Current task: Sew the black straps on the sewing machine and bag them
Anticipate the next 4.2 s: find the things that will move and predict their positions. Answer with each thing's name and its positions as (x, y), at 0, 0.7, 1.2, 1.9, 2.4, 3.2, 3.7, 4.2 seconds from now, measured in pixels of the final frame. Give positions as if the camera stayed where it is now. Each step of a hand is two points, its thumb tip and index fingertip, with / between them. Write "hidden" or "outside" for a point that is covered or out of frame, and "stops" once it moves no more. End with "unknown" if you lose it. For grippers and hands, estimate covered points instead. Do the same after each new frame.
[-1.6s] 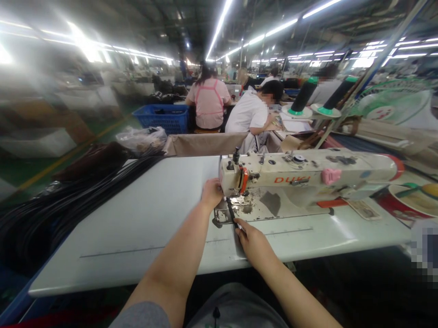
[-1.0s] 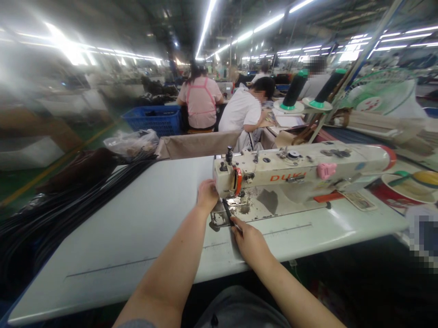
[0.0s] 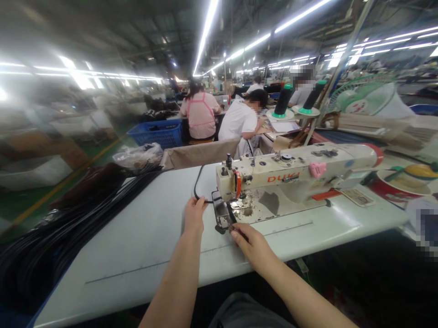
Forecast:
black strap: (196, 187) (181, 204) (177, 201) hidden hidden hidden hidden hidden
black strap: (232, 217) (229, 211) (229, 211) hidden hidden (237, 227) (238, 229) (240, 256)
pink thread snips: (241, 233) (216, 227) (213, 219) hidden hidden (249, 241) (247, 244) (274, 282)
left hand: (204, 194)/(202, 200) (196, 221)/(193, 220) (190, 224)/(188, 223) outside unknown
right hand: (232, 232)/(230, 234) (211, 217)/(211, 230) (212, 214)/(213, 226) unknown

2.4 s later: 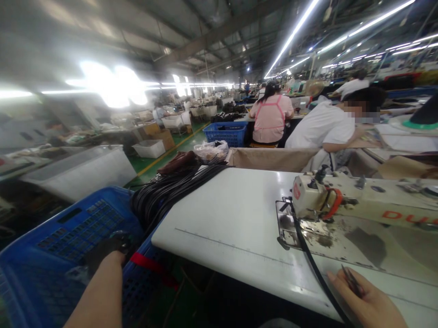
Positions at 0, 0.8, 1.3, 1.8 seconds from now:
black strap: hidden (309, 254) (309, 257) (316, 289)
pink thread snips: hidden (324, 279) (321, 281) outside

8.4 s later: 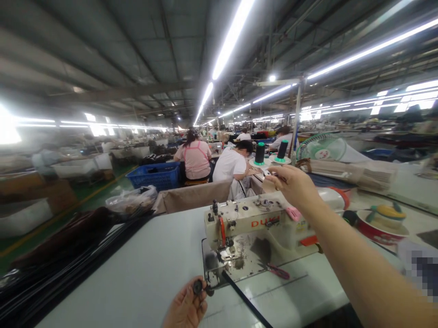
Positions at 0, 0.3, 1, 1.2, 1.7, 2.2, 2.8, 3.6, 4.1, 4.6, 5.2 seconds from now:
empty metal bobbin: (198, 287) (198, 290) (222, 303) (223, 300) (226, 309) (229, 320) (241, 291) (260, 201) stops
silver bobbin with black thread: (267, 173) (253, 223) (225, 314) (226, 313) (217, 304) (214, 311) outside outside hidden hidden (226, 301)
left hand: (193, 287)/(197, 280) (197, 293)/(197, 281) (220, 312)/(225, 292) (224, 316)/(226, 290) (217, 300)/(221, 290) (227, 322)/(225, 311) outside outside unknown
right hand: (267, 177)/(266, 174) (257, 225)/(249, 221) (230, 298)/(230, 326) (228, 295)/(229, 325) (233, 292)/(242, 317) (229, 292)/(243, 317) (236, 295)/(238, 289) (264, 200)/(258, 198) (276, 203)/(271, 203) (302, 211)/(304, 215) (272, 203)/(271, 207)

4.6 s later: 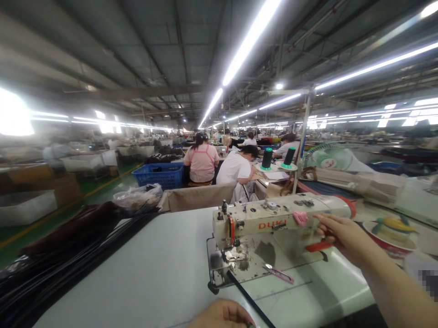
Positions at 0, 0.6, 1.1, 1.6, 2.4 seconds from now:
silver bobbin with black thread: hidden (232, 299) (227, 284) (222, 276) (226, 279)
right hand: (310, 216)/(311, 220) (280, 206)/(278, 210) (274, 201)/(272, 203) (276, 202)/(273, 204) (272, 201)/(270, 202)

